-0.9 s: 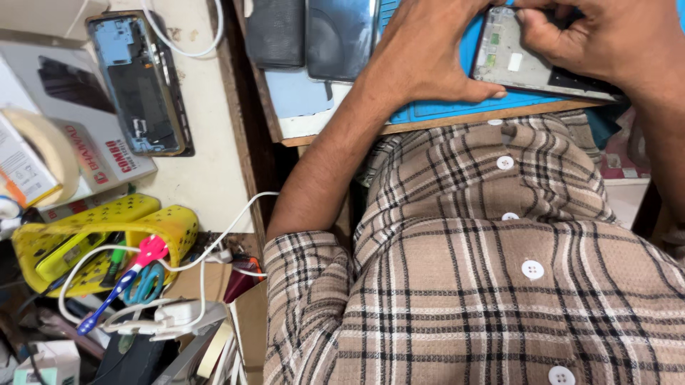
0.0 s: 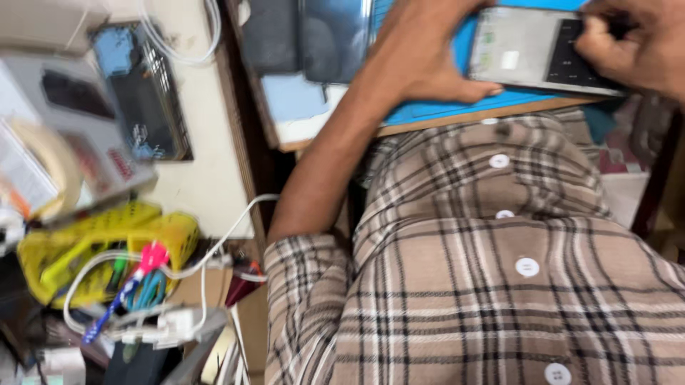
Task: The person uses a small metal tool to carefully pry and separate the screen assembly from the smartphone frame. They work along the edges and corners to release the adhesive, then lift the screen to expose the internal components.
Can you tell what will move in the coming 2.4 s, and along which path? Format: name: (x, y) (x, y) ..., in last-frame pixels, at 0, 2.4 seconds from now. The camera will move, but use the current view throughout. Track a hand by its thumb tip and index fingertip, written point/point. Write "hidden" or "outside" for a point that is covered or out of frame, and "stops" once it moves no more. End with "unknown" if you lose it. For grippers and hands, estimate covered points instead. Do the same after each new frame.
right hand: (579, 30)/(581, 16) (531, 26)/(530, 14)

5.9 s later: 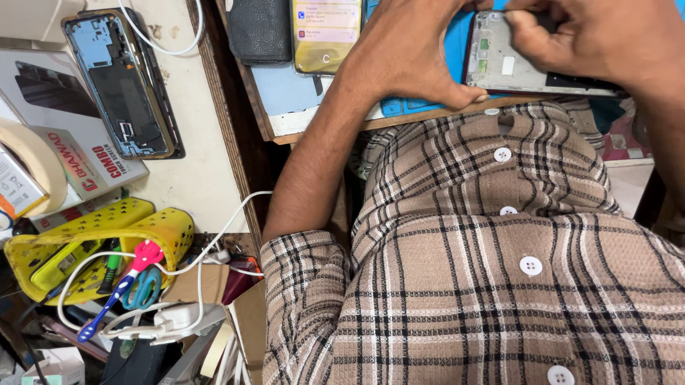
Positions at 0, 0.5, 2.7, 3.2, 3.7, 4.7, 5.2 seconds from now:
smartphone frame with exposed silver and black plate: (546, 55) (547, 54) (559, 26) (557, 26) (561, 22) stops
right hand: (520, 26)/(532, 9) (512, 25)/(520, 9) (518, 7)/(539, 11) (509, 7)/(531, 18) unknown

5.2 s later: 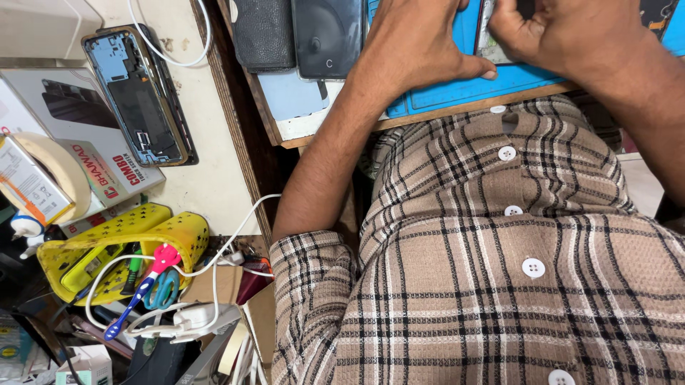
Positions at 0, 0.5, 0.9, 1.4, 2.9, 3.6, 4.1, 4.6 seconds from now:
smartphone frame with exposed silver and black plate: (568, 19) (572, 25) (567, 12) (569, 22) (562, 35) stops
left hand: (489, 77)/(452, 27) (488, 79)/(455, 17) (480, 70)/outside (484, 75)/outside (488, 56)/(504, 4) (487, 60)/(504, 5) stops

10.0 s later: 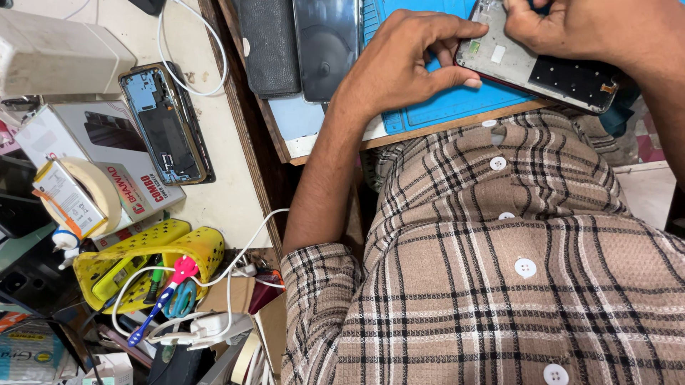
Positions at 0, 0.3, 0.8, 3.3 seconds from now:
smartphone frame with exposed silver and black plate: (537, 56) (538, 58) (553, 55) (536, 32)
small thin metal pry tool: (503, 5) (548, 10) (645, 54) (487, 22)
left hand: (475, 88)/(483, 26) (478, 88)/(486, 29) (485, 87)/(492, 31) (462, 37)/outside
right hand: (514, 11)/(538, 13) (543, 23)/(567, 23) (639, 68)/(643, 59) (508, 29)/(514, 23)

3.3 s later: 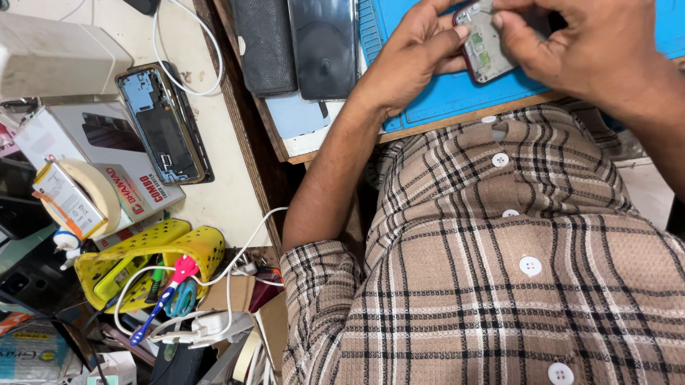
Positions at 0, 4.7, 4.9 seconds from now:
left hand: (463, 27)/outside (475, 15)/(446, 37) (474, 15)/(450, 37)
right hand: (511, 18)/(517, 12) outside/(513, 4) outside

